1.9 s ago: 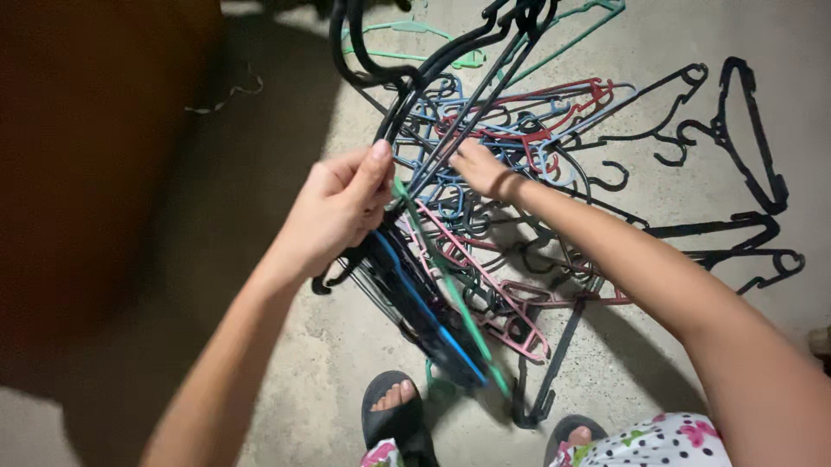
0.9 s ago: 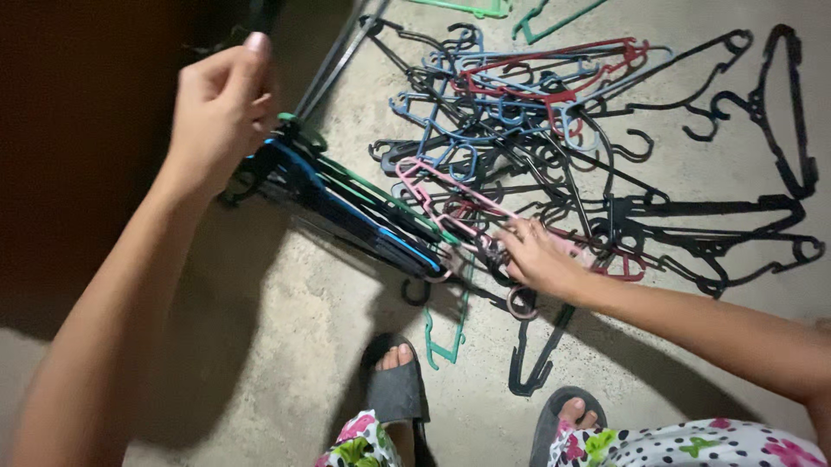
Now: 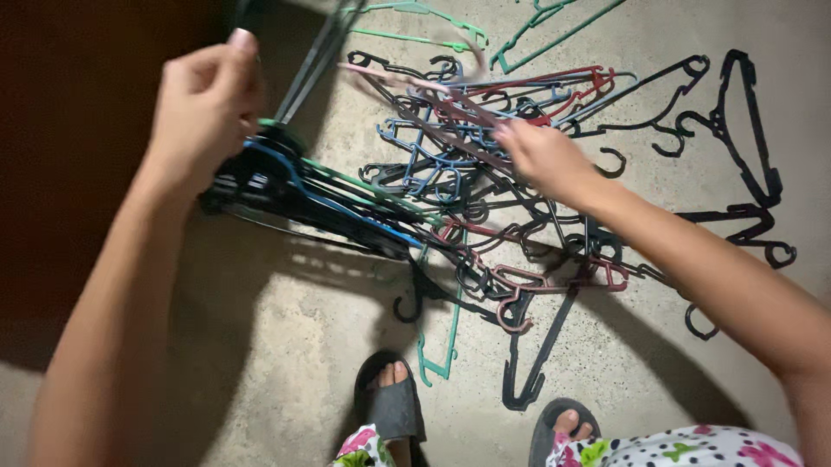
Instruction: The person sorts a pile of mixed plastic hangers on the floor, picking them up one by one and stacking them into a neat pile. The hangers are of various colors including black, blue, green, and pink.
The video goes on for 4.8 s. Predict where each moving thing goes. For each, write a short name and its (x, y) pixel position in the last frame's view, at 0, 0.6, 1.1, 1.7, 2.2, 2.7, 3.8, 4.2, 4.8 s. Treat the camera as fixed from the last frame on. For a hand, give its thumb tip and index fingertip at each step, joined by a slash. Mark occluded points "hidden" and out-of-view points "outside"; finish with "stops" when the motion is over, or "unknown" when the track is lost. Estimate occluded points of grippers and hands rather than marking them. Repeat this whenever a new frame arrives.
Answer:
bunch of mixed hangers: (312, 182) (350, 188) (324, 194) (323, 195) (389, 197) (399, 196) (284, 211) (291, 174) (377, 195)
light pink hanger: (448, 91) (388, 175) (398, 204) (398, 204) (461, 206) (469, 200) (363, 200) (378, 178) (444, 212)
thin black hanger: hidden (519, 223) (505, 245) (547, 121) (576, 30) (444, 159) (322, 181) hidden hidden
black plastic hanger: (454, 285) (454, 285) (454, 285) (454, 285) (454, 285) (454, 285) (461, 274) (489, 169) (419, 184)
left hand: (246, 39)/(257, 91) (277, 43)/(293, 98) (230, 51)/(244, 104) (231, 45)/(248, 108) (338, 50)/(345, 104) (334, 48)/(338, 100) (172, 72)/(194, 121) (184, 39)/(201, 96) (300, 58)/(305, 116)
right hand: (500, 140)/(513, 148) (480, 150)/(482, 164) (462, 282)/(463, 250) (546, 50)/(514, 75) (484, 46)/(473, 46) (446, 128)/(428, 121) (469, 287)/(473, 281) (509, 191)/(507, 192) (445, 150)/(436, 148)

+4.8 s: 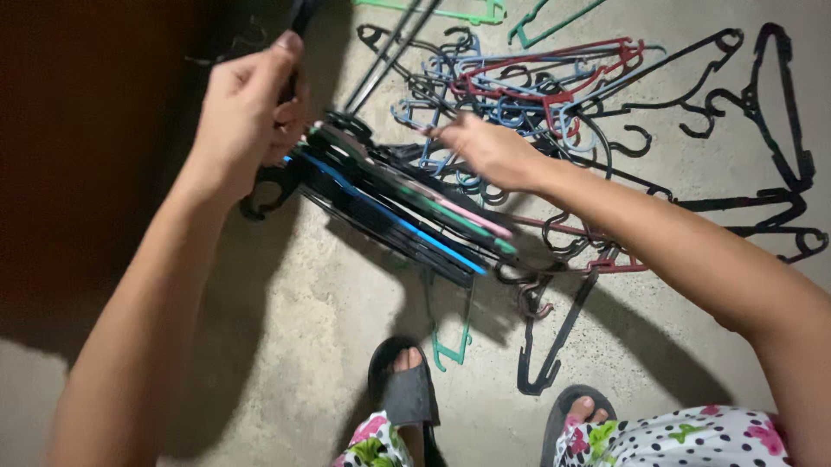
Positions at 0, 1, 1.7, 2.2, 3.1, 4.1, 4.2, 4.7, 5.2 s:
bunch of mixed hangers: (377, 188) (335, 209) (359, 152) (365, 157) (423, 186) (364, 174) (365, 173) (391, 183) (389, 183)
light pink hanger: (448, 205) (408, 226) (452, 156) (456, 191) (485, 224) (440, 195) (447, 196) (461, 219) (460, 220)
teal green hanger: (451, 305) (482, 298) (645, 258) (712, 110) (507, 155) (432, 150) (438, 151) (474, 167) (482, 175)
dusty pink and red hangers: (571, 253) (571, 253) (571, 253) (571, 253) (554, 246) (598, 228) (590, 237) (587, 278) (593, 341)
left hand: (288, 42)/(296, 105) (261, 69)/(270, 128) outside/(266, 33) outside/(310, 61) (370, 39)/(369, 95) (280, 34)/(290, 88) (280, 34)/(288, 87) (327, 49)/(324, 99) (328, 48)/(328, 100)
right hand: (450, 138)/(441, 135) (451, 309)/(436, 290) (598, 265)/(578, 254) (683, 118)/(676, 110) (582, 266)/(566, 250) (638, 226)/(618, 228) (627, 237)/(603, 234) (623, 266)/(610, 263) (617, 298)/(605, 303)

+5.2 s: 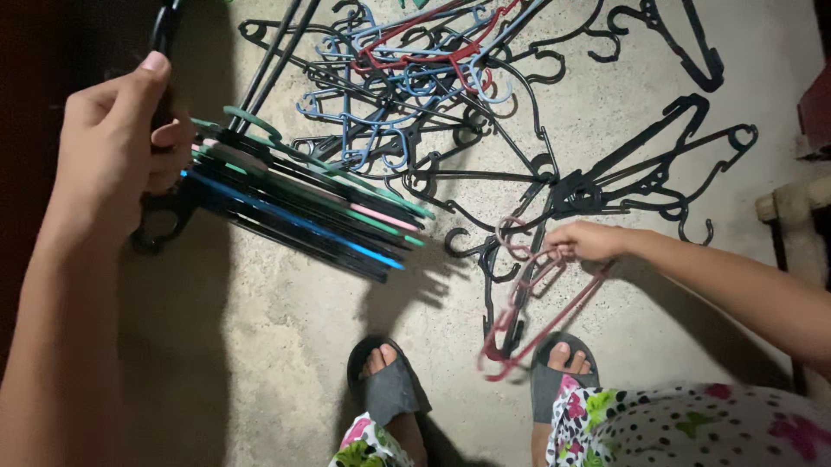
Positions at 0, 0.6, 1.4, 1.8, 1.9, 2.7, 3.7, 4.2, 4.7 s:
bunch of mixed hangers: (286, 195) (318, 200) (338, 211) (308, 200) (310, 207) (312, 195) (394, 154) (406, 153) (400, 162)
light pink hanger: (374, 215) (380, 236) (390, 269) (372, 254) (373, 255) hidden hidden hidden hidden
dusty pink and red hangers: (545, 296) (436, 195) (381, 190) (352, 206) (361, 213) hidden hidden hidden hidden
thin black hanger: (487, 195) (487, 195) (487, 195) (487, 195) (470, 203) (635, 119) hidden hidden hidden
black hangers with looped ends: (669, 175) (669, 175) (669, 175) (669, 175) (669, 175) (669, 175) (690, 151) (714, 123) (668, 107)
left hand: (159, 60)/(181, 119) (243, 85)/(252, 142) (272, 66)/(278, 133) (225, 63)/(243, 124) (221, 65)/(237, 126) (236, 79)/(238, 140) (341, 73)/(339, 122) (349, 65)/(340, 119) (357, 74)/(353, 117)
right hand: (560, 247)/(551, 255) (483, 92)/(463, 109) (399, 147)/(370, 150) (483, 234)/(493, 221) (482, 243)/(488, 225) (623, 67)/(611, 86) (666, 240)/(684, 226) (701, 178)/(697, 175) (755, 121)/(743, 118)

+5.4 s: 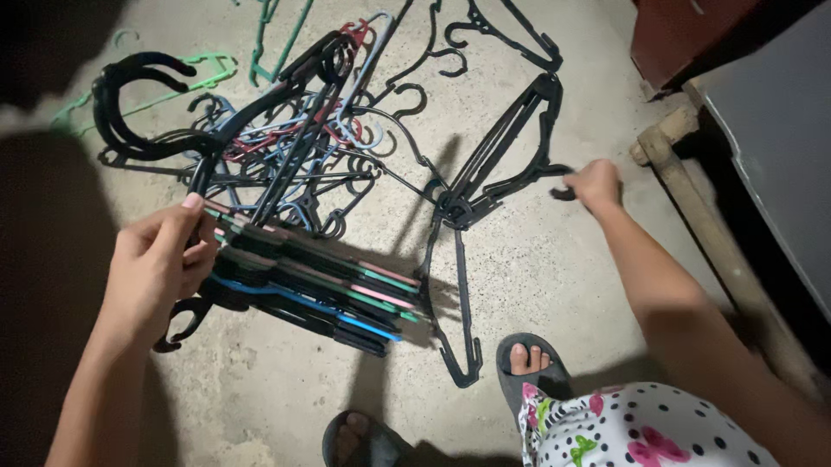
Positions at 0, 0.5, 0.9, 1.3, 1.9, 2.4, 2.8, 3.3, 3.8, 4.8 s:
bunch of mixed hangers: (286, 266) (246, 285) (205, 321) (171, 370) (150, 371) (180, 375) (188, 364) (200, 336) (195, 337) (191, 344)
black hangers with looped ends: (506, 149) (521, 185) (475, 248) (391, 238) (450, 295) (449, 297) (420, 310) (447, 222) (331, 228) (294, 128)
thick black hanger: (513, 156) (532, 180) (499, 223) (409, 225) (435, 272) (450, 289) (431, 298) (456, 200) (365, 202) (334, 106)
thick black hanger: (451, 292) (451, 292) (451, 292) (451, 292) (451, 292) (439, 296) (429, 303) (458, 206) (358, 205) (327, 110)
left hand: (193, 200)/(210, 241) (133, 212)/(144, 267) (64, 258)/(97, 299) outside/(38, 367) outside/(12, 372) (33, 331)/(71, 364) (48, 313)/(84, 352) (64, 290)/(96, 331) (68, 282)/(101, 324) (78, 289)/(102, 326)
right hand: (570, 179)/(583, 184) (512, 112)/(500, 103) (398, 223)/(391, 228) (447, 223)/(400, 197) (408, 238)/(404, 247) (376, 287)/(372, 285) (411, 263)/(395, 260) (446, 190)/(458, 180) (330, 150)/(350, 148) (256, 51)/(259, 63)

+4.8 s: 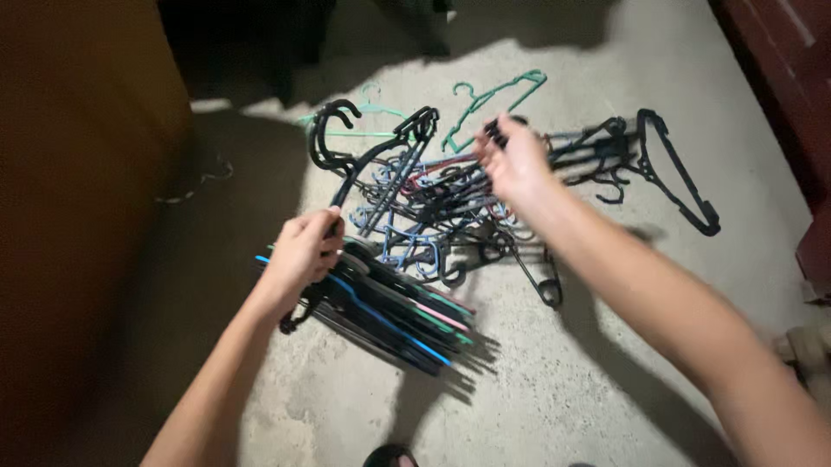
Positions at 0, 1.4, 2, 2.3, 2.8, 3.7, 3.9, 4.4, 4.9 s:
bunch of mixed hangers: (370, 285) (405, 279) (402, 270) (424, 254) (496, 248) (608, 221) (601, 225) (596, 229) (585, 224)
black hangers with looped ends: (532, 169) (454, 208) (420, 205) hidden hidden hidden hidden hidden hidden
thick black hanger: (532, 169) (454, 208) (420, 205) hidden hidden hidden hidden hidden hidden
thick black hanger: (532, 169) (454, 207) (420, 203) hidden hidden hidden hidden hidden hidden
thin black hanger: (381, 171) (381, 171) (381, 171) (381, 171) (381, 171) (397, 169) (395, 175) (374, 139) (531, 181)
left hand: (334, 210)/(331, 242) (382, 206)/(384, 232) (379, 209)/(381, 233) (422, 199)/(435, 200) (450, 197)/(454, 192) (427, 201)/(421, 184) (425, 194)/(415, 191) (377, 193)/(373, 180) (469, 215)/(486, 209)
right hand: (504, 112)/(497, 120) (398, 217)/(406, 210) (413, 220)/(401, 223) (426, 201)/(409, 194) (520, 168)/(511, 172) (675, 144)/(666, 162) (672, 157)/(665, 177) (645, 159)/(637, 178) (649, 147)/(639, 172)

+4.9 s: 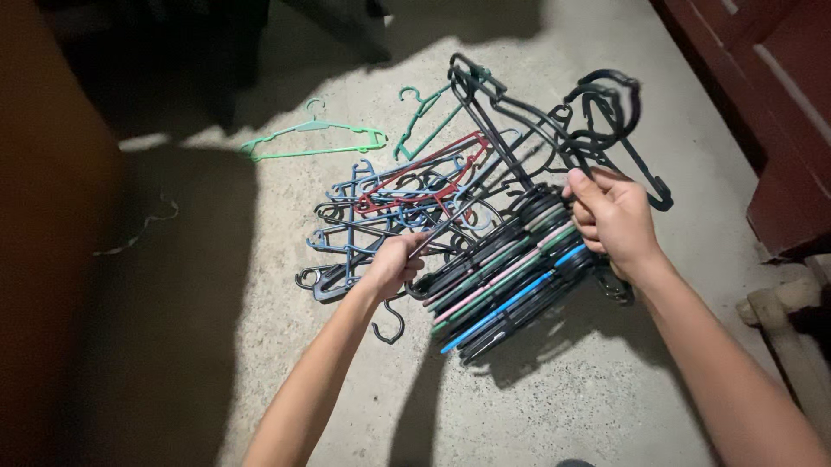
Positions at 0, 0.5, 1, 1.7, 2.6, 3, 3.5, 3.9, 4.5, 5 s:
bunch of mixed hangers: (526, 259) (552, 258) (556, 263) (553, 268) (514, 287) (512, 291) (524, 288) (516, 274) (523, 273) (520, 283)
thin black hanger: (474, 208) (507, 226) hidden hidden hidden hidden hidden hidden hidden hidden
light blue hanger: (364, 237) (364, 237) (365, 251) (274, 181) (434, 270) (458, 270) (471, 282) (466, 266) (473, 255) (478, 270)
thin black hanger: (390, 227) (390, 227) (390, 227) (390, 227) (390, 227) (339, 247) (336, 205) (444, 257) hidden hidden
light blue hanger: (361, 214) (361, 214) (361, 214) (361, 214) (361, 214) (361, 214) (361, 214) (361, 214) (350, 223) (380, 189)
left hand: (418, 248)/(435, 238) (389, 253)/(387, 246) (364, 270)/(366, 257) (283, 183)/(296, 176) (401, 231)/(428, 200) (373, 286)/(365, 274) (355, 226)/(351, 221) (410, 231)/(411, 238) (344, 277)/(342, 250) (315, 238)/(330, 212)
right hand: (575, 174)/(571, 199) (605, 171)/(602, 196) (610, 181)/(609, 201) (594, 189)/(595, 209) (553, 219)/(558, 240) (553, 221)/(551, 234) (551, 209)/(559, 231) (573, 204)/(578, 230) (581, 207)/(587, 233) (563, 207)/(569, 230)

